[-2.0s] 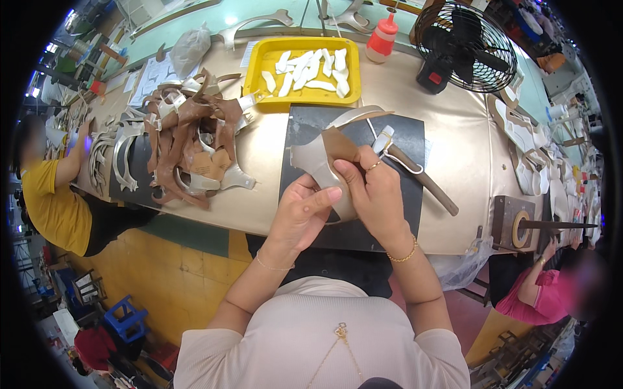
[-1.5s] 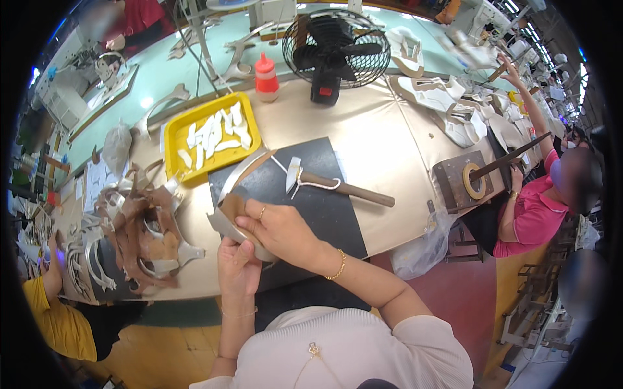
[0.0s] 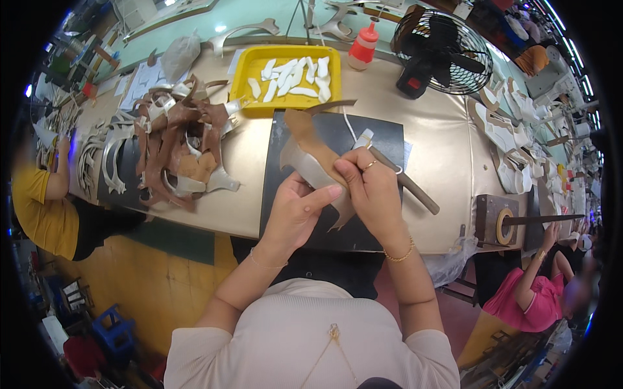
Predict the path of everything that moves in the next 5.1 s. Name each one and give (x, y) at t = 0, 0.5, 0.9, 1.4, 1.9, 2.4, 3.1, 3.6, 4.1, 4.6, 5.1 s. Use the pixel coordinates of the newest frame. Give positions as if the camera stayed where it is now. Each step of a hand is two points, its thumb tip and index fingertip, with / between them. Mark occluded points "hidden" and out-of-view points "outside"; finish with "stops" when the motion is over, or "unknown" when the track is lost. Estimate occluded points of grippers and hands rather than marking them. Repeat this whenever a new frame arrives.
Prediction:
tan and silver leather shoe upper: (316, 158) (317, 158) (315, 159) (312, 156) (301, 160) (307, 164) (321, 161) (318, 163) (327, 185) (331, 189) (333, 195)
left hand: (334, 189)/(331, 164) (337, 191)/(329, 160) (330, 190)/(329, 175) (321, 188)/(323, 169) (318, 182)/(315, 170) (321, 194)/(321, 178) (318, 186)/(324, 166) (315, 181)/(318, 167) (317, 208)/(322, 190) (320, 208)/(320, 198) (319, 209)/(321, 201)
right hand: (335, 163)/(343, 165) (337, 160)/(346, 167) (334, 168)/(340, 176) (334, 167)/(339, 173) (337, 189)/(349, 168) (328, 202)/(337, 175) (330, 167)/(335, 172) (333, 182)/(338, 180) (333, 201)/(332, 193) (339, 215)/(338, 194) (339, 209)/(342, 203)

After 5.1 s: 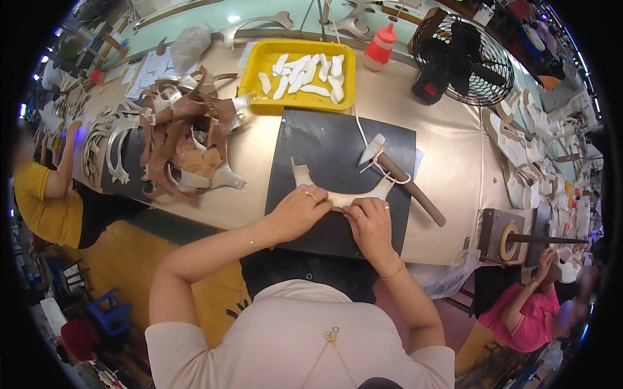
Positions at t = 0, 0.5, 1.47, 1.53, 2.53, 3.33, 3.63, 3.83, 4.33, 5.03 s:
left hand: (324, 212)/(327, 205) (331, 211)/(330, 204) (332, 214)/(337, 206) (331, 214)/(336, 206) (325, 200)/(325, 196) (330, 211)/(332, 205) (330, 216)/(336, 207) (330, 216)/(336, 209) (327, 206)/(328, 199) (332, 200)/(330, 192)

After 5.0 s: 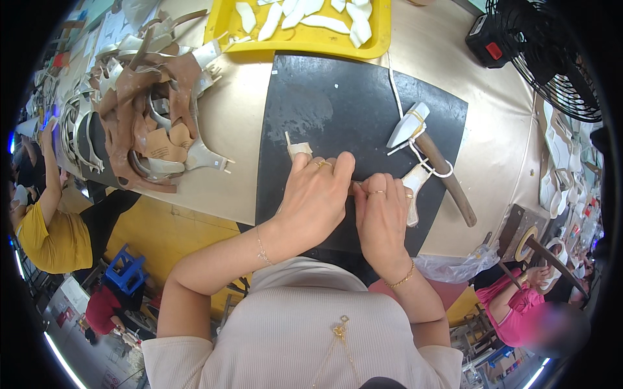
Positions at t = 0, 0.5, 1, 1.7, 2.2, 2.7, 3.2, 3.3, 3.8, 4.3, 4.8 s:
tan and silver leather shoe upper: (354, 187) (359, 186) (357, 178) (351, 186) (351, 188) (352, 188) (354, 188) (354, 187) (358, 183) (346, 177) (346, 168)
left hand: (346, 181)/(343, 173) (345, 175)/(347, 169) (348, 174)/(347, 163) (333, 199)/(334, 190) (332, 204)/(331, 196) (345, 203)/(333, 205) (341, 196)/(338, 195) (340, 194)/(339, 193) (340, 192)/(343, 187) (343, 183)/(334, 177) (337, 176)/(329, 170)
right hand: (357, 189)/(365, 185) (373, 189)/(377, 178) (357, 206)/(358, 204) (352, 220)/(356, 222) (352, 221)/(355, 225) (352, 221)/(356, 226) (353, 220)/(357, 223) (353, 220)/(357, 220) (353, 217)/(352, 211) (348, 213)/(351, 199) (346, 205)/(349, 187)

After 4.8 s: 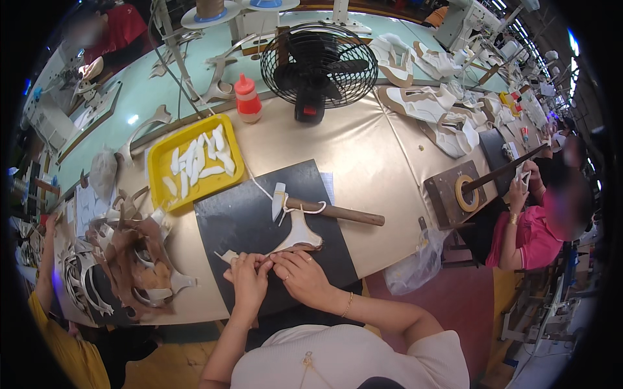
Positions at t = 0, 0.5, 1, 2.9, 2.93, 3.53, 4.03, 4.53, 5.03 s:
left hand: (269, 263)/(262, 262) (268, 259)/(263, 262) (265, 256)/(260, 261) (267, 276)/(250, 269) (266, 275)/(250, 268) (269, 270)/(258, 269) (263, 264)/(252, 275) (262, 263)/(256, 266) (262, 265)/(249, 253)

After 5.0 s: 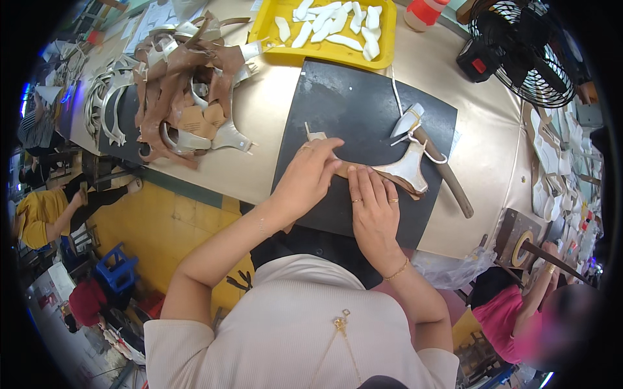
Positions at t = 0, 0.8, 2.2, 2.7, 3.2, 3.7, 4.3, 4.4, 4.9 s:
left hand: (342, 171)/(336, 149) (333, 171)/(320, 163) (328, 187)/(314, 163) (325, 177)/(310, 166) (318, 161)/(307, 167) (321, 159)/(306, 163) (323, 158)/(305, 162) (325, 160)/(307, 163) (329, 166)/(313, 170)
right hand: (358, 198)/(357, 168) (359, 200)/(357, 168) (344, 194)/(346, 166) (343, 195)/(345, 164) (341, 196)/(344, 165) (321, 197)/(329, 161) (315, 193)/(337, 156) (314, 193)/(341, 154) (338, 158)/(346, 148)

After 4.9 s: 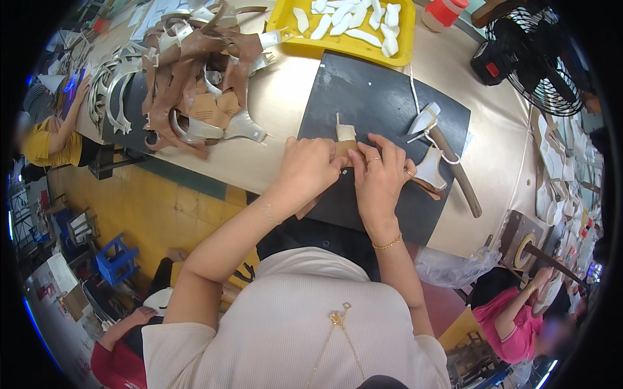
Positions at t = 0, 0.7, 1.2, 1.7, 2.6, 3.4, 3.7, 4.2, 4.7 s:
left hand: (343, 160)/(327, 164) (346, 159)/(328, 163) (349, 159)/(330, 161) (344, 160)/(331, 163) (347, 159)/(329, 163) (332, 192)/(316, 174) (321, 178)/(314, 174) (314, 174)/(309, 177) (316, 173)/(311, 176)
right hand: (354, 153)/(362, 143) (358, 157)/(379, 145) (375, 152)/(381, 153) (379, 187)/(391, 166) (366, 198)/(370, 171) (353, 187)/(354, 154) (352, 186)/(353, 153) (333, 200)/(332, 167) (328, 191)/(343, 147)

